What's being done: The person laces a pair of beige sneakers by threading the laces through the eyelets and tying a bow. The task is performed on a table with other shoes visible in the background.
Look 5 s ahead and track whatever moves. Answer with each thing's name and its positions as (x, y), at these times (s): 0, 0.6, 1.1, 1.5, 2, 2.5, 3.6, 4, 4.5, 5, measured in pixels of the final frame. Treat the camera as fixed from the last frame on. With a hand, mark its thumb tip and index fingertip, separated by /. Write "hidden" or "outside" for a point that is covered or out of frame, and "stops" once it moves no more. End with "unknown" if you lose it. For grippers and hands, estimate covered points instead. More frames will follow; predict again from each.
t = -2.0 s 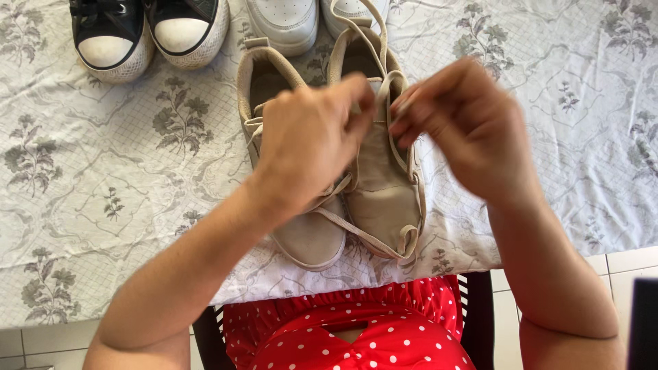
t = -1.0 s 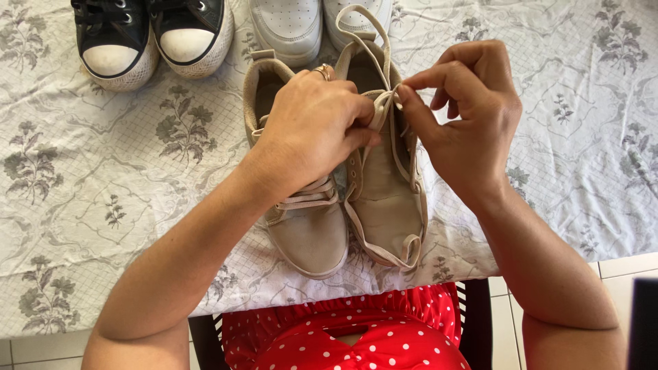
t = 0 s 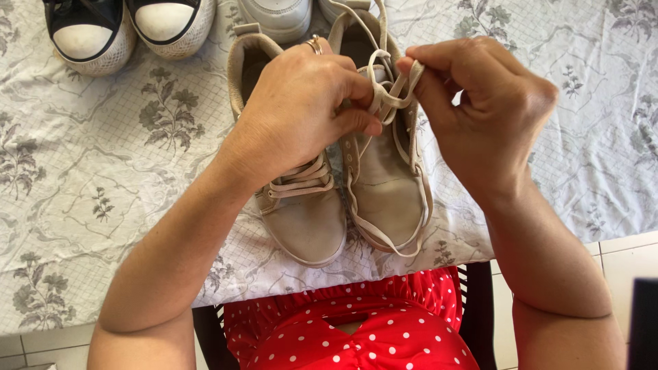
beige shoelace: (389, 101) (400, 97) (379, 93) (376, 78) (379, 93) (373, 81) (368, 85) (377, 72) (370, 69) (368, 45)
left hand: (377, 128)/(369, 108) (383, 137)/(370, 122) (406, 69)/(387, 51) (377, 126)/(348, 107) (368, 77)/(358, 69) (361, 60)/(346, 42) (400, 155)/(388, 155) (388, 134)/(388, 126) (353, 95)/(330, 77) (350, 61)/(335, 55)
right hand: (412, 57)/(418, 59) (410, 72)/(406, 58) (370, 132)/(382, 133) (399, 44)/(403, 40) (397, 130)/(402, 112) (424, 137)/(428, 126) (421, 179)/(413, 175) (420, 160)/(424, 142) (386, 119)/(392, 108) (384, 83)/(379, 76)

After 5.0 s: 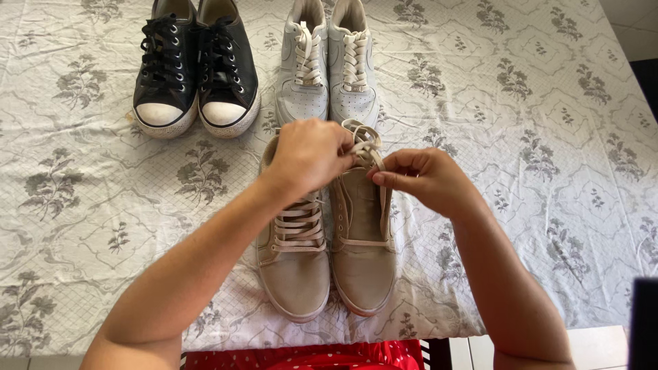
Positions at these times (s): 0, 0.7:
beige shoelace: (368, 154) (354, 102)
left hand: (355, 162)/(344, 157) (370, 12)/(364, 24)
right hand: (378, 178)/(374, 174) (371, 68)/(364, 73)

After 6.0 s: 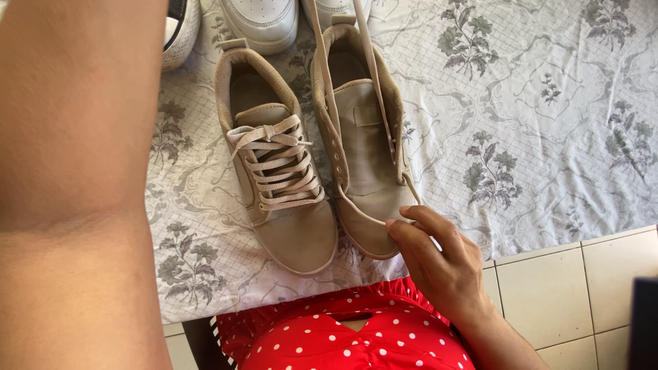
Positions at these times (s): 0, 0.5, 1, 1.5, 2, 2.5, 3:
beige shoelace: (380, 103) outside outside outside outside outside outside
right hand: (397, 233)/(396, 224) (406, 242)/(392, 227) (394, 202)/(391, 199) outside outside outside unknown

